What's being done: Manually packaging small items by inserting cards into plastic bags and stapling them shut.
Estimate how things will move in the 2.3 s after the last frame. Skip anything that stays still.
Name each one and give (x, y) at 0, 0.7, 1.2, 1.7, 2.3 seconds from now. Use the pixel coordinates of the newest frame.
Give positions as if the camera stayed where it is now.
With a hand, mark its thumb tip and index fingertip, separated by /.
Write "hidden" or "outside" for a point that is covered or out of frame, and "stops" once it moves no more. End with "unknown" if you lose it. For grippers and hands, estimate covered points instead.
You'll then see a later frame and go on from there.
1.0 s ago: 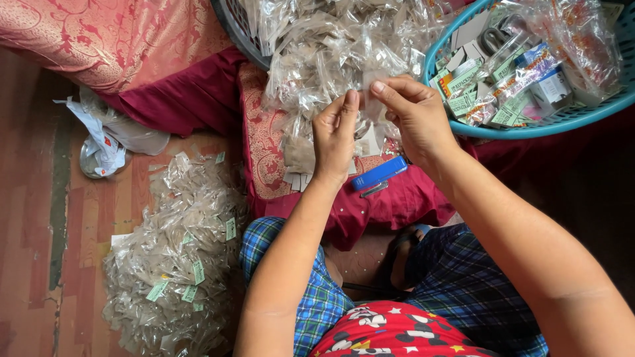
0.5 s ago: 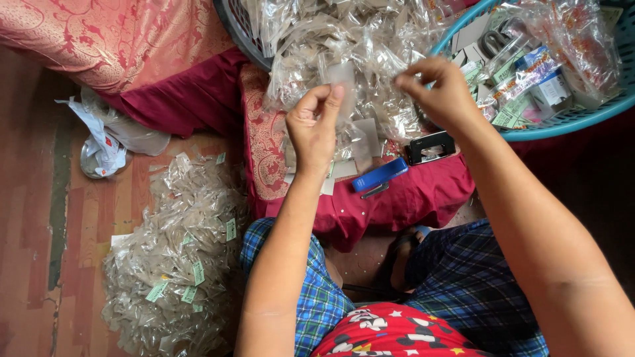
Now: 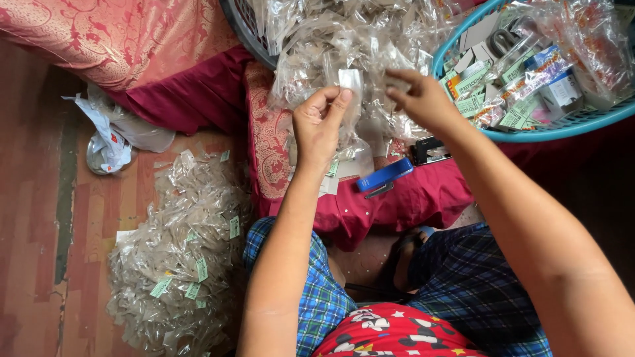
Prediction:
clear plastic bag with card: (349, 94) (371, 111) (387, 113) (371, 117) (383, 108)
clear plastic bag with card: hidden (382, 142) (417, 66) (378, 91) hidden
left hand: (346, 85)/(351, 89) (369, 105)/(371, 103) (382, 115)/(382, 105) (370, 100)/(375, 102) (385, 98)/(389, 99)
right hand: (387, 95)/(382, 73) (382, 139)/(382, 147) (420, 55)/(414, 58) (370, 104)/(389, 50) (382, 83)/(381, 85)

